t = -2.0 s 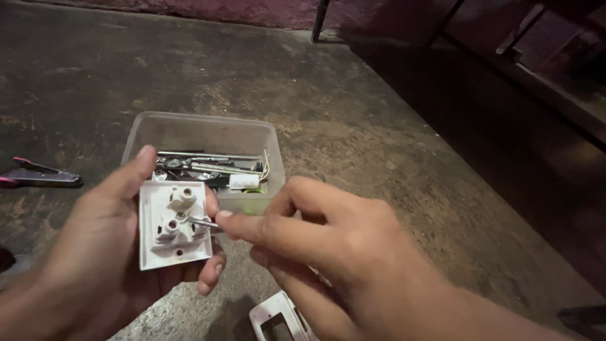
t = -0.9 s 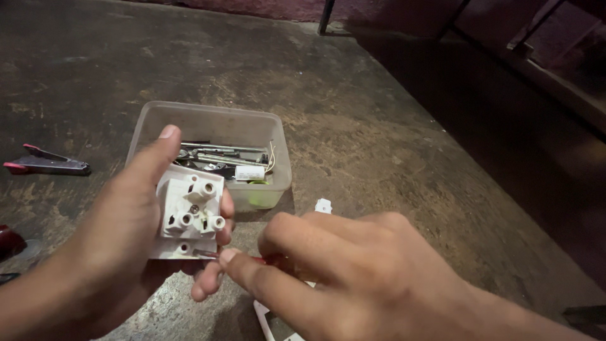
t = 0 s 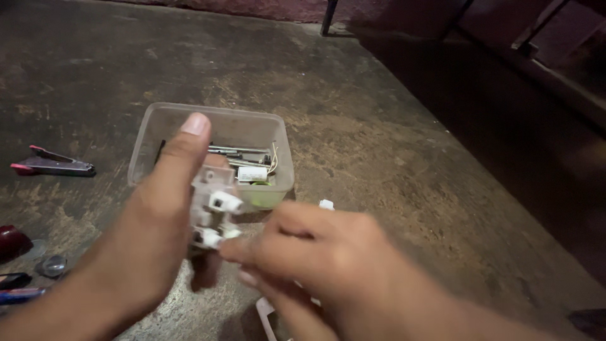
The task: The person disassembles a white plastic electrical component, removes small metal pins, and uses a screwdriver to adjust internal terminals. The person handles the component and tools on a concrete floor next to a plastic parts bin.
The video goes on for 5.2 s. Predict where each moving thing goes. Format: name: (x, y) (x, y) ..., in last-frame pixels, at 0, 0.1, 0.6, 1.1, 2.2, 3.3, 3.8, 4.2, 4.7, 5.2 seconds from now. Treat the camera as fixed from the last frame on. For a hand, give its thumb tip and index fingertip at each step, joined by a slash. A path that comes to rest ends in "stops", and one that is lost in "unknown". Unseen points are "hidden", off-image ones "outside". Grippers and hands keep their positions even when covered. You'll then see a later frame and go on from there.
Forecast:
white electrical socket: (214, 210) (219, 209) (200, 206) (193, 218) (215, 220) (223, 190) (226, 188) (224, 179) (210, 184) (201, 192)
red and amber tester screwdriver: (247, 276) (247, 278) (247, 285) (224, 251) (250, 242) (266, 198) (256, 181) (260, 169) (262, 189) (245, 192)
left hand: (208, 126)/(248, 196) (204, 125)/(254, 203) (164, 124)/(218, 195) (174, 144)/(231, 205) (204, 144)/(240, 208) (191, 166)/(209, 156) (199, 161)/(221, 153) (198, 151)/(222, 141) (189, 169)/(209, 148) (178, 182)/(196, 158)
right hand: (237, 282)/(216, 258) (238, 266)/(222, 259) (267, 308)/(290, 306) (253, 290)/(250, 252) (265, 258)/(280, 259) (298, 238)/(273, 202) (302, 226)/(259, 182) (280, 199)/(257, 162) (279, 186)/(256, 191) (294, 226)/(257, 192)

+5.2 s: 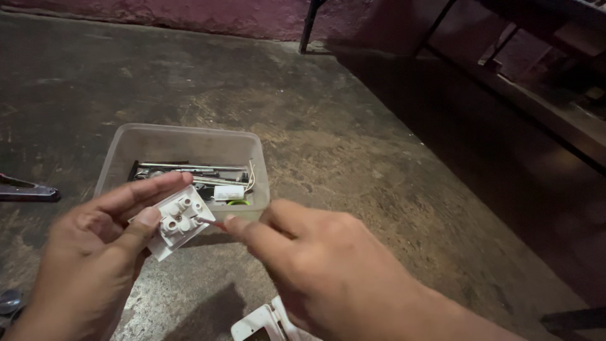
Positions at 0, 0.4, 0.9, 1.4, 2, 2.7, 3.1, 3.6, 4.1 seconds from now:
white electrical socket: (178, 221) (190, 241) (198, 253) (180, 254) (223, 236) (259, 271) (245, 244) (243, 293) (242, 293)
red and amber tester screwdriver: (220, 224) (272, 213) (214, 236) (205, 243) (248, 233) (311, 278) outside (312, 301) (264, 315)
white hinged socket housing: (268, 324) (268, 324) (268, 324) (268, 324) (268, 324) (268, 324) outside (278, 295) (278, 295)
left hand: (155, 212)/(174, 187) (163, 223)/(172, 203) (176, 261)/(184, 236) (162, 265)/(179, 232) (206, 241)/(225, 218) (247, 306)/(259, 241) (241, 240)/(248, 213) (223, 269)/(264, 278) (223, 267)/(264, 279)
right hand: (269, 257)/(231, 224) (246, 253)/(265, 238) (198, 248)/(193, 257) (173, 263)/(179, 256) (216, 246)/(228, 230) (292, 280)/(297, 274) outside (317, 306)/(313, 292) (277, 338)/(270, 322)

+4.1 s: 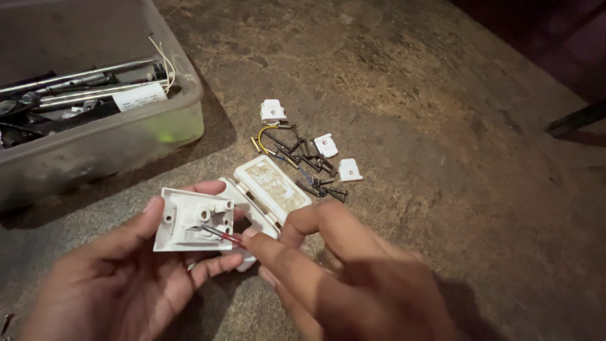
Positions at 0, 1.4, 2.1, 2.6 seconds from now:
white electrical socket: (196, 223) (164, 189) (147, 235) (155, 231)
red and amber tester screwdriver: (237, 241) (241, 232) (181, 236) (247, 264)
left hand: (148, 196)/(224, 194) (104, 170)/(183, 161) (113, 174)/(185, 212) (113, 181)/(163, 220)
right hand: (265, 263)/(249, 248) (260, 239)/(252, 269) (215, 270)/(210, 231) (242, 233)/(236, 266)

